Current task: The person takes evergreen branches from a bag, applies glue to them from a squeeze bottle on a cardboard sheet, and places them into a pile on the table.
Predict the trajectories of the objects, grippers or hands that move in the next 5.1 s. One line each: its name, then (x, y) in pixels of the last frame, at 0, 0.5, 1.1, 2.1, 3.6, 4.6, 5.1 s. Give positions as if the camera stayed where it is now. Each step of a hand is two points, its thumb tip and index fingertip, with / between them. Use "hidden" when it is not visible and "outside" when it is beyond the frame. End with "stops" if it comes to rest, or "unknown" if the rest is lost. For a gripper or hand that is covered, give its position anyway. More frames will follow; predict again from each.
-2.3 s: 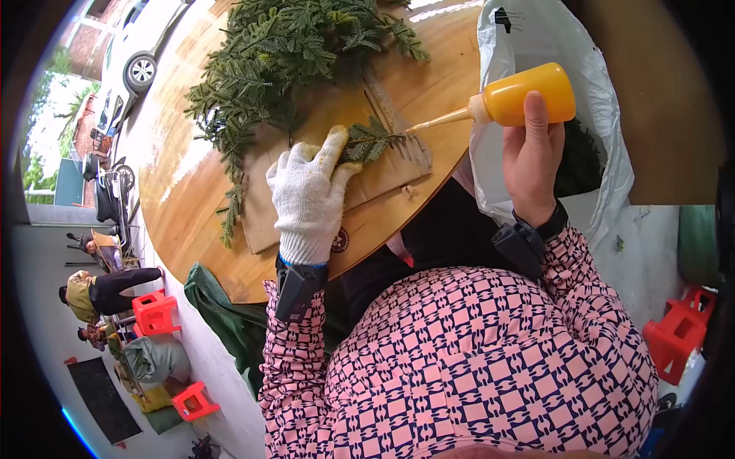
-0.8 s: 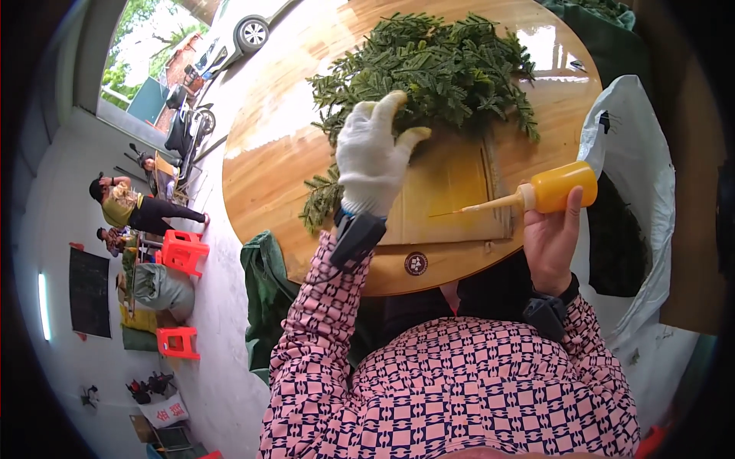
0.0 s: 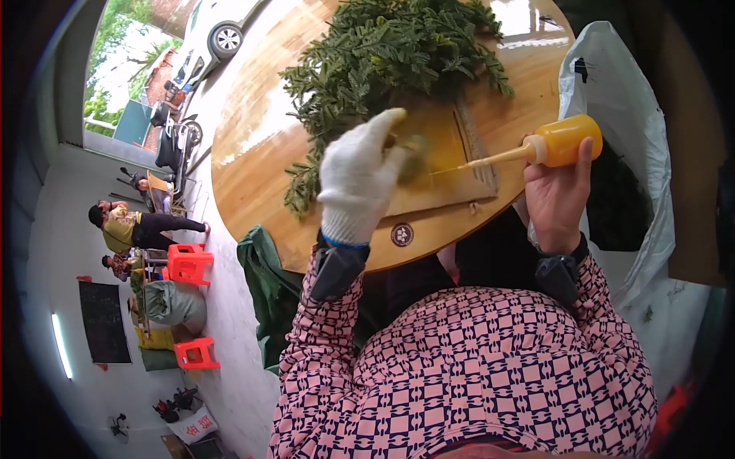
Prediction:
yellow glue squeeze bottle: (565, 141) (580, 142) (567, 125) (507, 107) (580, 123) (551, 138) (545, 141)
evergreen sprig: (410, 155) (440, 170) (430, 153) hidden (424, 154) hidden hidden
left hand: (389, 141)/(383, 123) (406, 167)/(407, 130) (411, 175)/(400, 141) unknown
right hand: (591, 146)/(562, 125) (602, 144)/(581, 122) (590, 125)/(571, 103) (514, 99)/(513, 89) (591, 124)/(584, 111) (570, 139)/(553, 123) (567, 144)/(545, 129)

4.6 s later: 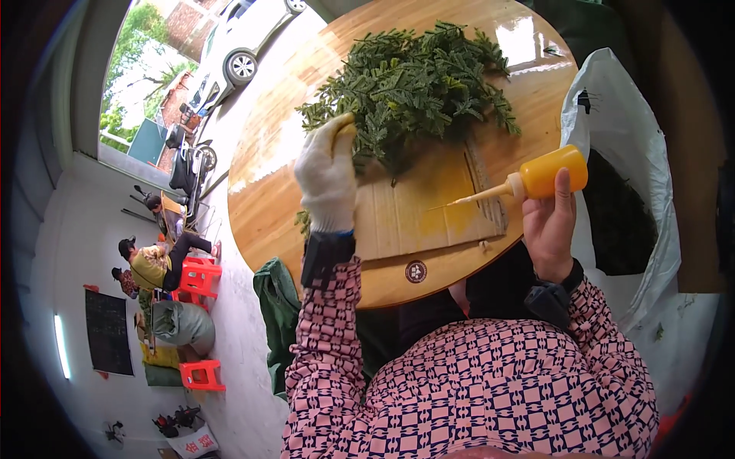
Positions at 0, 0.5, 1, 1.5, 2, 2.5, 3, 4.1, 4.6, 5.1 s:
yellow glue squeeze bottle: (551, 173) (546, 177) (543, 176) (547, 171) (548, 174) (549, 174) (551, 176) (564, 158) (524, 156) (505, 159)
evergreen sprig: hidden hidden hidden hidden hidden hidden (299, 137) (430, 204) (435, 205) (443, 205)
left hand: (351, 130)/(344, 120) (356, 95)/(351, 87) (336, 99)/(350, 96) (328, 136)/(325, 124) (356, 200)/(353, 192) (383, 162)/(377, 151) (301, 146)/(295, 139) (415, 224)/(405, 199) (419, 227)/(407, 201) (422, 225)/(411, 200)
right hand: (569, 173)/(554, 158) (566, 179)/(546, 165) (563, 176)/(543, 164) (566, 171)/(544, 158) (570, 174)/(546, 158) (571, 175)/(544, 157) (575, 176)/(549, 158) (586, 158)/(570, 136) (534, 154)/(528, 136) (511, 164)/(510, 141)

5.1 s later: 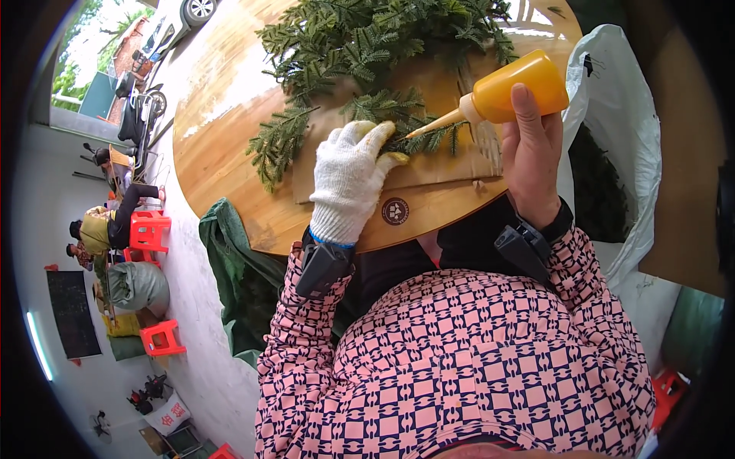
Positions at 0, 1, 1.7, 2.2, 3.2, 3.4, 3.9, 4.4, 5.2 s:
yellow glue squeeze bottle: (517, 90) hidden (586, 113) (575, 117) (553, 120) (548, 116) (556, 104) (554, 105) (564, 91)
evergreen sprig: (425, 135) (418, 137) (418, 147) (419, 168) hidden hidden hidden hidden hidden
small bunch of evergreen sprigs: (280, 142) (280, 142) (280, 142) (280, 142) (280, 130) (273, 128) (252, 117) (190, 242) hidden
left hand: (398, 157)/(388, 126) (395, 160)/(385, 130) (383, 165)/(384, 143) (375, 171)/(378, 154) (291, 156)/(249, 119) (286, 149)/(246, 115) (256, 137)/(240, 122) (213, 243)/(196, 237) (315, 284)/(284, 280)

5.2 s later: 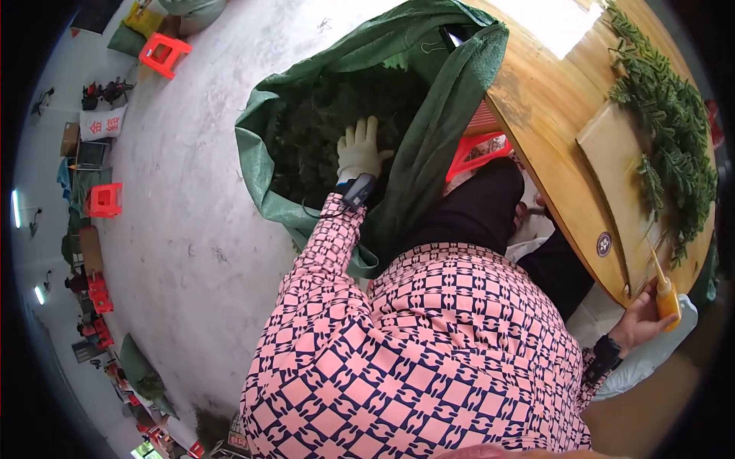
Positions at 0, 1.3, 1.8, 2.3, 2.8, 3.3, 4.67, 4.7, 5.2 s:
evergreen sprig: hidden hidden hidden hidden (351, 125) (376, 145) (646, 187) (644, 184) (463, 50)
left hand: (385, 149)/(369, 114) (471, 64)/(479, 44) (352, 144)/(342, 131) (354, 140)/(352, 136) (307, 137)/(312, 127) (312, 141)/(310, 120) (613, 172)/(640, 165) (613, 176)/(639, 166) (426, 62)/(432, 40)
right hand: (675, 313)/(671, 287) (667, 321)/(670, 294) (675, 311)/(675, 279) (681, 318)/(681, 290) (677, 322)/(679, 294) (670, 323)/(672, 294) (664, 339)/(670, 308) (664, 340)/(671, 308) (667, 333)/(669, 298)

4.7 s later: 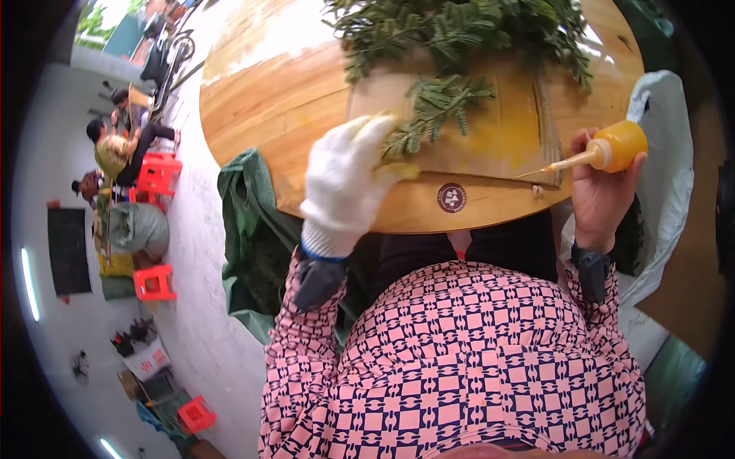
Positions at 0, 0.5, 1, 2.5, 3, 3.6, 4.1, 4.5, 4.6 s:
yellow glue squeeze bottle: (617, 147) (620, 137) (615, 143) (581, 131) (553, 116) (582, 121) (608, 115) (602, 108) (605, 109)
evergreen sprig: (457, 88) (457, 88) (457, 88) (503, 107) (488, 107) (489, 109) (501, 116) stops
evergreen sprig: (423, 120) (255, 203) hidden hidden hidden hidden hidden hidden hidden
left hand: (391, 157)/(391, 127) (248, 230)/(238, 219) (297, 203)/(291, 187) (455, 128)/(464, 120) (434, 129)/(448, 113) (466, 127)/(460, 96) (472, 131)/(466, 97) stops
right hand: (646, 163)/(619, 130) (644, 152)/(615, 119) (642, 161)/(617, 126) (618, 137)/(580, 110) (587, 117)/(548, 97) (609, 123)/(573, 101) (623, 119)/(615, 100) (613, 110)/(609, 91) (614, 111)/(610, 92)

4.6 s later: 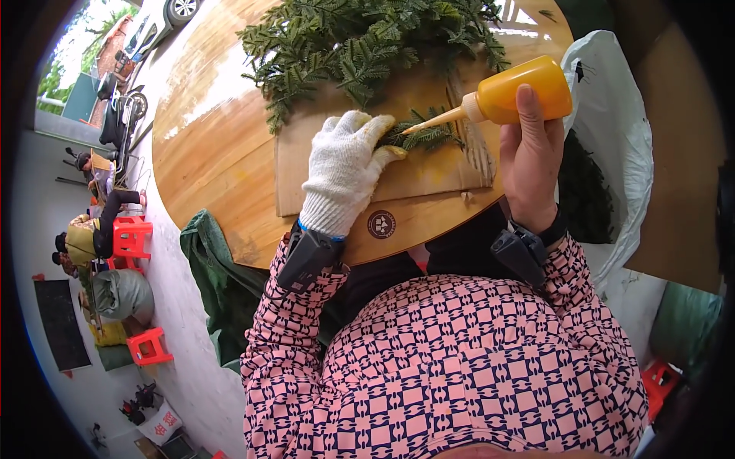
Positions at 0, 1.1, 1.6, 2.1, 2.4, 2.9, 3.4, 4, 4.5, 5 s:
yellow glue squeeze bottle: (521, 93) (559, 108) (575, 124) (590, 145) (573, 111) (528, 88) (575, 111) (555, 125) (556, 126) (585, 131)
evergreen sprig: (424, 132) (422, 132) (425, 134) (419, 132) (419, 135) (358, 144) (301, 156) (283, 156) stops
evergreen sprig: hidden hidden hidden hidden hidden hidden hidden hidden (293, 77) (375, 93)
right hand: (530, 92)/(526, 74) (572, 108)/(565, 90) (588, 126)/(580, 107) (606, 147)/(597, 128) (592, 115)/(580, 95) (538, 87)/(531, 69) (592, 115)/(575, 96) (576, 128)/(558, 111) (578, 130)/(555, 115) (604, 133)/(582, 114)

